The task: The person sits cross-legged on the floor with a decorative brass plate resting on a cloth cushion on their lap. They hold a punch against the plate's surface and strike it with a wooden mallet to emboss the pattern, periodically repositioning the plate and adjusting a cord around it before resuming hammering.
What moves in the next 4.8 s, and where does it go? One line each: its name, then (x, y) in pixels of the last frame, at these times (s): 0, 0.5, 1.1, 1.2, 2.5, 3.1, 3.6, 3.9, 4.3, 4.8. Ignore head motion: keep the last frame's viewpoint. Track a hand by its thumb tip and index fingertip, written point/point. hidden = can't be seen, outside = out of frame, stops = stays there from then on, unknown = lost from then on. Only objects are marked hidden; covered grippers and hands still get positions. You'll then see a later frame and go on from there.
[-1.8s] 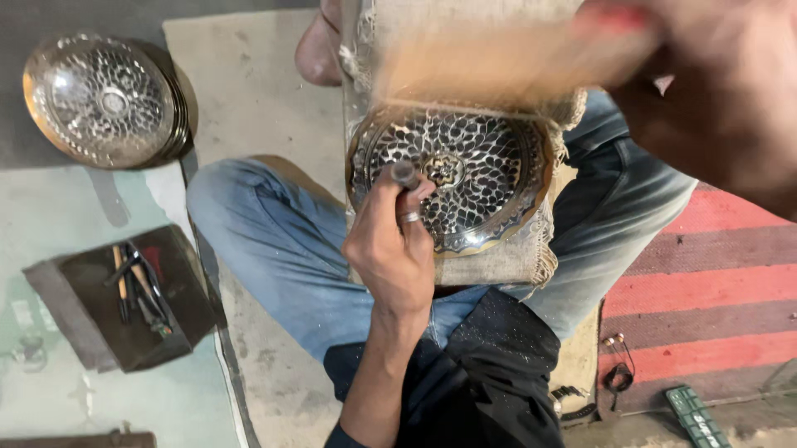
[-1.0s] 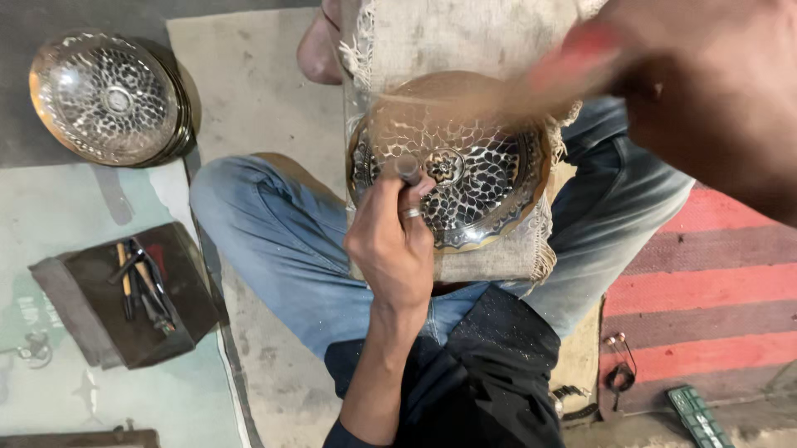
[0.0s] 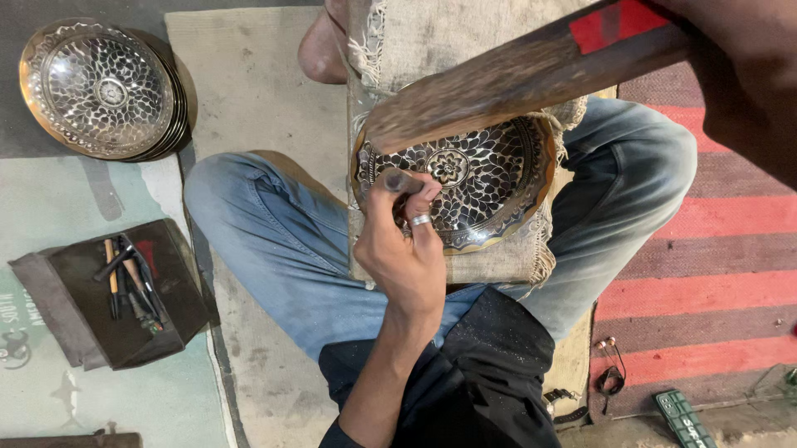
wooden mallet with red tape: (536, 72) (529, 48) (483, 71) (503, 120) (507, 109) (694, 41) (719, 52) (584, 47) (553, 97) (529, 130)
metal punch: (403, 183) (415, 178) (406, 183) (406, 183) (411, 181) (416, 178) (421, 181) (421, 181) (421, 180) (420, 189)
left hand: (416, 190)/(413, 172) (418, 194)/(418, 172) (415, 191)/(413, 171) (416, 193)/(417, 175) (409, 205)/(414, 176) (428, 184)/(421, 170) (420, 200)/(425, 172) stops
right hand: (632, 81)/(617, 42) (633, 67)/(602, 25) (629, 64)/(562, 21) (625, 70)/(554, 29) (620, 85)/(575, 38) (627, 103)/(618, 63) (640, 115)/(633, 71) (644, 93)/(645, 45) (644, 85)/(632, 48) (641, 87)/(615, 79)

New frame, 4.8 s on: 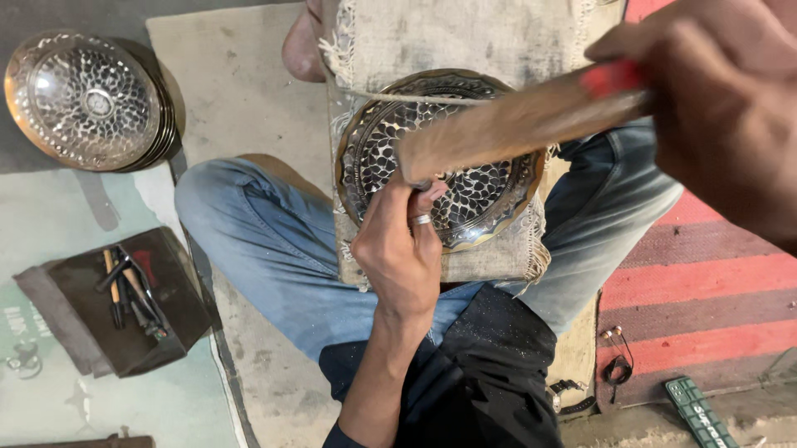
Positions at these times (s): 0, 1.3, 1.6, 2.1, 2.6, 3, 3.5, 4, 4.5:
wooden mallet with red tape: (529, 117) (743, 174) (701, 273) (639, 233) (594, 216) (581, 215) (608, 219) (639, 218) (570, 205)
metal punch: (421, 183) (394, 176) (425, 152) (466, 163) (480, 188) (485, 192) stops
left hand: (417, 195)/(419, 163) (416, 186)/(407, 152) (427, 174)/(436, 132) (422, 169)/(478, 158) (430, 169)/(485, 174) (435, 173)/(491, 177) (428, 177)/(488, 177) stops
right hand: (644, 67)/(616, 60) (664, 189)/(694, 174) (612, 249)/(649, 227) (577, 250)/(589, 238) (565, 241)/(599, 238) (580, 232)/(612, 222) (579, 229)/(595, 233) (593, 226)/(613, 227) (599, 229)/(613, 224)

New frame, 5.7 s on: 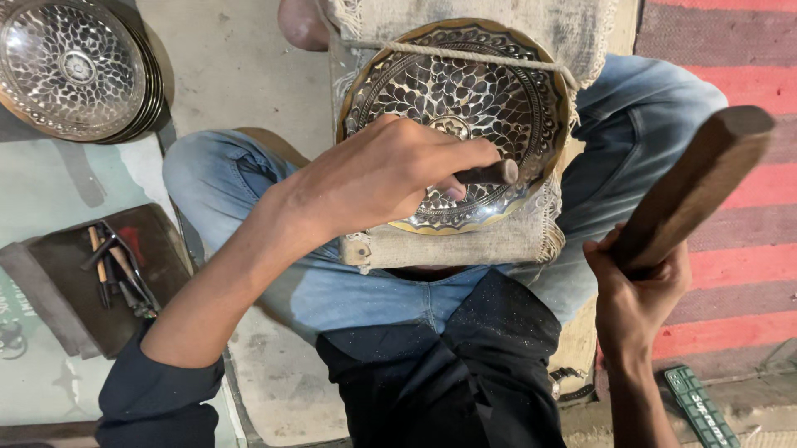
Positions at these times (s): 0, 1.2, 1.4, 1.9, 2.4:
wooden mallet with red tape: (689, 193) (646, 202) (641, 201) (651, 212) (657, 184)
metal punch: (489, 173) (497, 178) (496, 179) (494, 184) (504, 184)
right hand: (592, 248)/(620, 233) (598, 215)/(621, 209) (595, 213)/(616, 207) (603, 213)/(624, 215) (606, 219)/(641, 215)

